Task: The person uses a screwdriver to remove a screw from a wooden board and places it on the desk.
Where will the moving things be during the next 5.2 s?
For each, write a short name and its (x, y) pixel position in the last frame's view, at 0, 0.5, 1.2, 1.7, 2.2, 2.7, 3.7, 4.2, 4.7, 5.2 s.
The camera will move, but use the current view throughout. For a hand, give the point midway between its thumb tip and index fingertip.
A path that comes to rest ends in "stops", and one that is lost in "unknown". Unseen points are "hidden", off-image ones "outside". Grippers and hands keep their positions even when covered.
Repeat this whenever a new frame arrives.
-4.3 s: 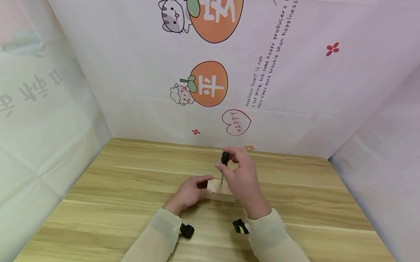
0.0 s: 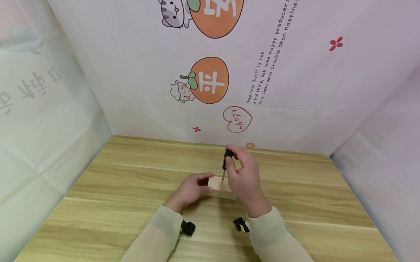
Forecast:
black-handled screwdriver: (225, 164) (227, 163) (227, 164) (227, 164) (229, 163) (230, 163) (231, 164) (232, 163) (233, 163) (235, 163)
right hand: (229, 152) (231, 151) (231, 153) (231, 151) (233, 150) (233, 150) (237, 150) (237, 149) (238, 149) (242, 148)

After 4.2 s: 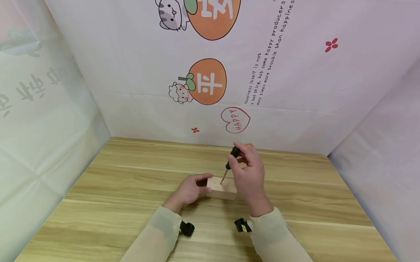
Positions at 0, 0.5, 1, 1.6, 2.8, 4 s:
black-handled screwdriver: (230, 163) (231, 163) (233, 163) (233, 163) (240, 163) (291, 210)
right hand: (235, 149) (236, 149) (239, 149) (240, 149) (248, 149) (293, 211)

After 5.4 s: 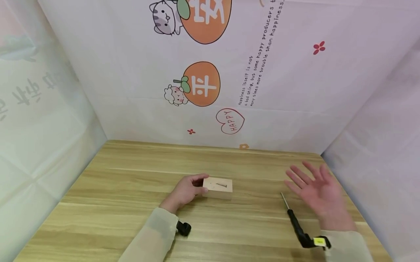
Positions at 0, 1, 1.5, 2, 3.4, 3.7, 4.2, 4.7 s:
small metal screw: (222, 185) (222, 185) (222, 185) (222, 185) (214, 169) (204, 170) (195, 201) hidden
left hand: (213, 183) (213, 183) (214, 179) (228, 177) (222, 167) (211, 165) (201, 194) unknown
right hand: (307, 165) (231, 186) stops

